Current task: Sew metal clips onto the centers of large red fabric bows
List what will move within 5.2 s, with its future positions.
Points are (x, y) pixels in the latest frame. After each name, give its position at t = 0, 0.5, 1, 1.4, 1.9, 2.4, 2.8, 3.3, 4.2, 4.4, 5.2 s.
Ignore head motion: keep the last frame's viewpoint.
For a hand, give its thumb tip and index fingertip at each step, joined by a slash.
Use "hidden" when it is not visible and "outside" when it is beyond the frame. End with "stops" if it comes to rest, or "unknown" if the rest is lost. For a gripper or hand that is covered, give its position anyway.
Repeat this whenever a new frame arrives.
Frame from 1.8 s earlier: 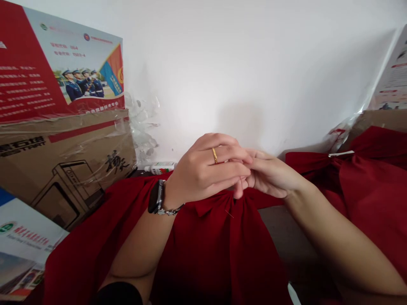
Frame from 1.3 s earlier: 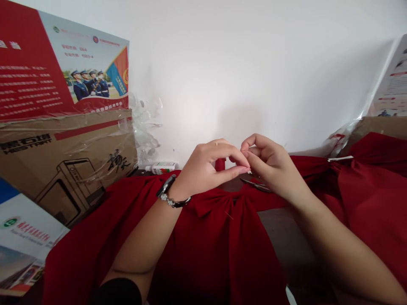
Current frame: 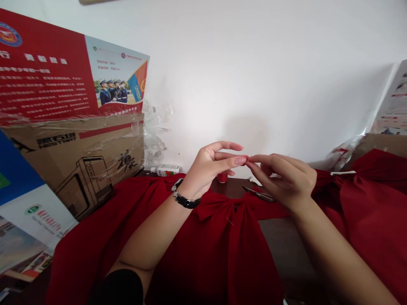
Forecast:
sewing needle with red thread: (247, 159) (251, 169) (244, 161) (246, 159) (246, 159) (246, 159) (245, 160) (243, 160) (241, 159) (242, 159) (239, 156)
left hand: (245, 159)/(241, 151) (247, 162)/(238, 152) (245, 161)/(236, 151) (246, 162)/(240, 153) (245, 162)/(240, 149) (245, 163)/(245, 163) (243, 161)/(244, 163) (243, 161)/(241, 164) (243, 159)/(238, 161) (243, 161)/(240, 162) (234, 154)/(235, 155)
right hand: (250, 167)/(247, 165) (261, 160)/(260, 164) (243, 165)/(242, 168) (245, 161)/(247, 167) (246, 161)/(249, 168) (246, 159)/(248, 166) (246, 161)/(247, 166) (246, 161)/(245, 166) (243, 163)/(242, 163) (242, 163)/(244, 167) (244, 162)/(248, 166)

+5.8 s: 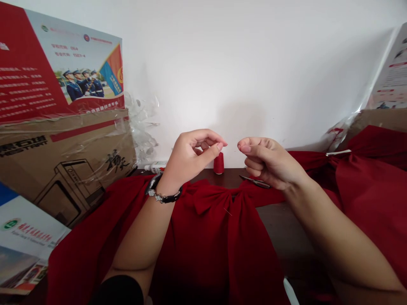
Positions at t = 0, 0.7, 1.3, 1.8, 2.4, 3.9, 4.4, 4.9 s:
sewing needle with red thread: (233, 145) (235, 152) (233, 151) (245, 151) (252, 150) (242, 164) (241, 158) (239, 156)
left hand: (225, 145)/(226, 148) (231, 151)/(230, 157) (234, 154)/(237, 157) (244, 155)/(243, 150) (249, 155)/(248, 151) (249, 178)/(242, 184) (245, 162)/(237, 173) (244, 164)/(238, 174)
right hand: (240, 148)/(242, 153) (241, 150)/(239, 153) (247, 145)/(232, 150) (250, 140)/(230, 144) (254, 146)/(231, 137) (247, 165)/(238, 159) (244, 151)/(241, 147) (240, 154)/(240, 153)

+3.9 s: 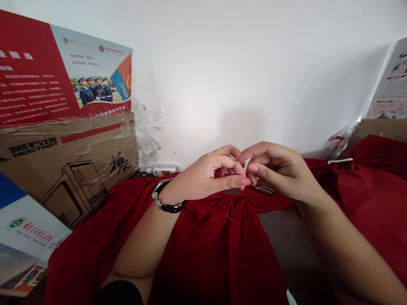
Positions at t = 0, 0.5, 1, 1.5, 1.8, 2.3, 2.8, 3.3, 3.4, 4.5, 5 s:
sewing needle with red thread: (246, 170) (245, 164) (243, 162) (246, 154) (238, 158) (242, 154) (240, 153) (238, 153) (239, 154) (240, 152) (241, 150)
left hand: (253, 184)/(246, 189) (249, 168)/(241, 178) (248, 169)/(242, 179) (238, 165)/(242, 165) (241, 168)/(236, 168) (233, 164)/(244, 159) (240, 157)/(235, 159) (235, 151)/(228, 144) (235, 151)/(228, 144) (236, 150)/(228, 143) (237, 154)/(228, 145)
right hand: (251, 171)/(242, 165) (248, 157)/(245, 154) (244, 160)/(243, 159) (238, 154)/(239, 159) (237, 158)/(240, 161) (237, 157)/(238, 162) (238, 155)/(240, 157) (243, 157)/(241, 157) (244, 157)/(241, 157) (247, 159)/(240, 154) (249, 159)/(241, 149)

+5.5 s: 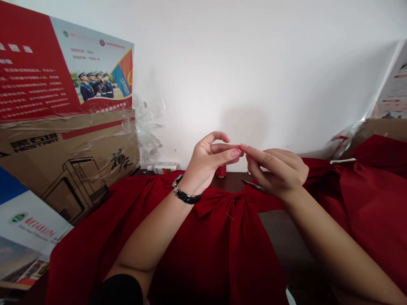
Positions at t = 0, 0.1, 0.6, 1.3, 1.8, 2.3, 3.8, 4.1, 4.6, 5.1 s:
sewing needle with red thread: (241, 147) (239, 147) (241, 151) (245, 154) (246, 156) (243, 155) (236, 149) (239, 156) (248, 168) (246, 161)
left hand: (241, 152)/(226, 144) (240, 150)/(225, 142) (239, 150)/(219, 140) (240, 158)/(232, 144) (242, 160)/(237, 150) (241, 160)/(240, 149) (217, 143)/(222, 140) (234, 156)/(237, 157) (247, 177)/(250, 178) (249, 172)/(241, 172)
right hand: (251, 159)/(241, 147) (250, 159)/(240, 147) (248, 155)/(245, 139) (245, 156)/(247, 161) (245, 156)/(245, 162) (242, 154)/(244, 160) (245, 148)/(249, 155) (240, 161)/(244, 165) (248, 167)/(236, 162) (248, 157)/(241, 161)

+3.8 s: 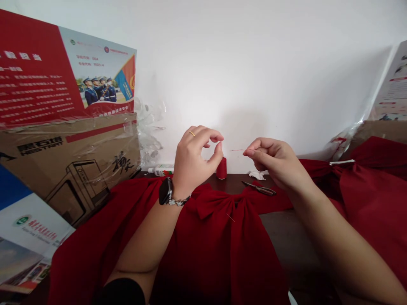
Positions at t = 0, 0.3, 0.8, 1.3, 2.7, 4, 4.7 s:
sewing needle with red thread: (237, 151) (240, 158) (249, 170) (247, 163) (247, 155) (242, 148) (241, 151)
left hand: (218, 146)/(223, 143) (235, 159)/(238, 159) (248, 179)/(251, 180) (250, 174)/(242, 173) (247, 159)/(240, 157) (239, 151)/(235, 135) (237, 148)/(225, 131)
right hand: (246, 151)/(250, 157) (241, 163)/(245, 167) (249, 169)/(237, 164) (248, 159)/(241, 163) (246, 153)/(246, 159) (251, 159)/(243, 146) (245, 162)/(242, 147)

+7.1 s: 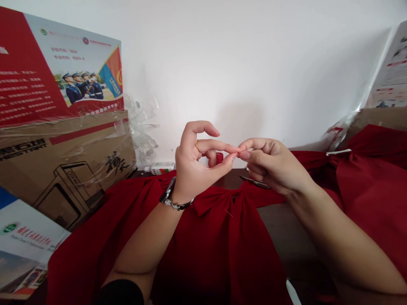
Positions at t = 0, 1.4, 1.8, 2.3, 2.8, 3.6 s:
sewing needle with red thread: (238, 152) (262, 144) (257, 153) hidden hidden hidden
left hand: (235, 157)/(219, 140) (197, 153)/(195, 150) (196, 158)/(193, 155) (208, 176)/(208, 174) (235, 192)/(234, 188) (235, 178)/(227, 186)

